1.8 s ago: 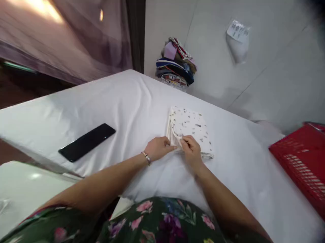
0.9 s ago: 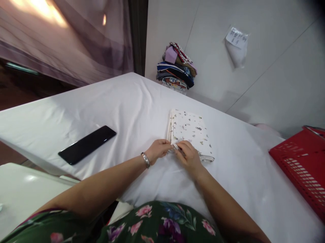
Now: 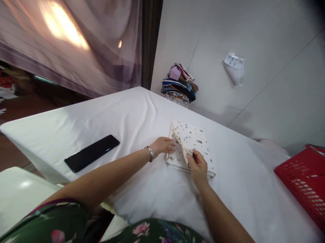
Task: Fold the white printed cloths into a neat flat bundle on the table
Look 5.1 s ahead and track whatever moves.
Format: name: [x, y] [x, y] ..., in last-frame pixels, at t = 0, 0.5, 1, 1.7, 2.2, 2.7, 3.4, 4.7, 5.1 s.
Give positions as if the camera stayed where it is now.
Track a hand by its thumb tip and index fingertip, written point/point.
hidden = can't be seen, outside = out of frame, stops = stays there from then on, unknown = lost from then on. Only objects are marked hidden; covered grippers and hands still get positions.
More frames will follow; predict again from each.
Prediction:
left hand: [176, 143]/[174, 143] [174, 158]/[167, 160] [173, 159]/[167, 162] [171, 160]/[171, 161] [171, 156]/[170, 154] [169, 159]/[169, 156] [172, 159]/[169, 156] [174, 159]/[170, 159] [174, 156]/[172, 157]
right hand: [189, 155]/[188, 153] [187, 155]/[186, 154] [186, 157]/[184, 154] [176, 160]/[174, 157] [183, 158]/[181, 153] [180, 161]/[177, 154] [187, 155]/[187, 150] [181, 161]/[177, 154] [184, 160]/[181, 151]

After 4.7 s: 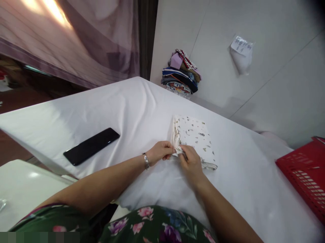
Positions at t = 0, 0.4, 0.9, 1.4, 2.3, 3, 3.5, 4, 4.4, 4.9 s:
left hand: [176, 152]/[172, 152] [176, 149]/[174, 150] [174, 155]/[169, 156] [174, 153]/[171, 153] [176, 152]/[171, 144] [174, 153]/[171, 143] [175, 153]/[171, 143] [175, 153]/[171, 143] [175, 153]/[171, 143] [174, 151]/[172, 139]
right hand: [183, 154]/[179, 146] [186, 152]/[183, 144] [188, 153]/[182, 144] [185, 156]/[176, 148] [186, 130]/[182, 130] [176, 119]/[177, 119] [170, 120]/[172, 117] [172, 126]/[179, 130] [174, 127]/[175, 127] [171, 128]/[170, 127]

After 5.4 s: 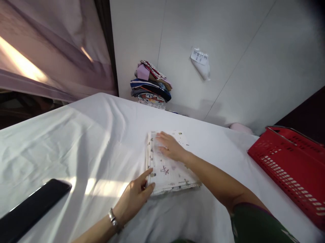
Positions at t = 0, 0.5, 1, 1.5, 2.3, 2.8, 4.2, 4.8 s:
folded white printed cloth: [171, 163] [171, 163] [171, 163] [173, 162] [174, 162] [175, 163] [179, 166] [177, 168]
left hand: [153, 183]/[152, 170] [152, 184]/[152, 170] [154, 185]/[154, 171] [156, 183]/[155, 170] [160, 184]/[156, 170] [160, 182]/[157, 168] [162, 191]/[156, 191] [162, 196]/[154, 182]
right hand: [158, 148]/[155, 138] [163, 141]/[164, 133] [175, 150]/[176, 141] [205, 175]/[199, 166] [203, 184]/[198, 170] [205, 181]/[200, 169] [174, 181]/[171, 165] [168, 191]/[161, 178]

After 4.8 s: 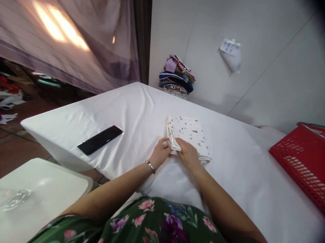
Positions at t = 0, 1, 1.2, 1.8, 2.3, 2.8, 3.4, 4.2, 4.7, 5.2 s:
left hand: [174, 148]/[170, 140] [170, 154]/[167, 140] [169, 154]/[173, 148] [170, 153]/[172, 149] [170, 149]/[171, 149] [170, 135]/[167, 136] [167, 129]/[165, 132] [170, 122]/[165, 126] [169, 120]/[166, 122] [176, 121]/[172, 117]
right hand: [178, 149]/[174, 139] [172, 123]/[173, 115] [169, 126]/[170, 120] [166, 122]/[167, 117] [205, 139]/[206, 134] [204, 143]/[206, 139] stops

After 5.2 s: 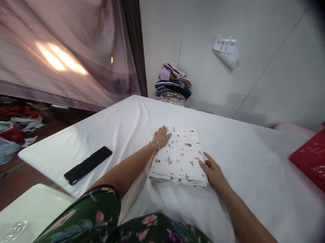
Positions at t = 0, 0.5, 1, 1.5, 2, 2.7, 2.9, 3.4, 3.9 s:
left hand: [171, 134]/[168, 128] [175, 154]/[172, 142] [170, 154]/[167, 142] [169, 153]/[167, 143] [173, 137]/[168, 130] [172, 137]/[167, 130] [173, 136]/[169, 129] [170, 157]/[169, 145] [171, 156]/[170, 145]
right hand: [201, 162]/[204, 153] [201, 162]/[204, 153] [199, 160]/[204, 152] [199, 156]/[206, 149] [193, 130]/[199, 129] [196, 143]/[202, 140] [201, 162]/[207, 156] [203, 169]/[207, 159] [202, 182]/[205, 164]

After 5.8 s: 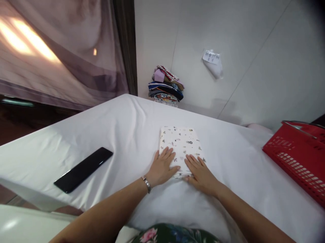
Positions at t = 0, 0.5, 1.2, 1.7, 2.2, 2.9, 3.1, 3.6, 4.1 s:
folded white printed cloth: [181, 151] [181, 151] [181, 151] [181, 151] [181, 151] [192, 155] [200, 160] [201, 161] [199, 159]
left hand: [179, 167]/[177, 154] [180, 168]/[176, 154] [179, 167]/[174, 153] [179, 167]/[175, 153] [178, 166]/[175, 153] [175, 164]/[167, 153] [178, 163]/[174, 159] [170, 142]/[172, 136] [167, 140]/[169, 138]
right hand: [186, 177]/[183, 159] [164, 135]/[166, 127] [168, 135]/[170, 128] [184, 135]/[185, 130] [206, 168]/[207, 158] [218, 161]/[218, 151] [229, 161]/[231, 155] [228, 162]/[229, 158] [227, 163]/[229, 158]

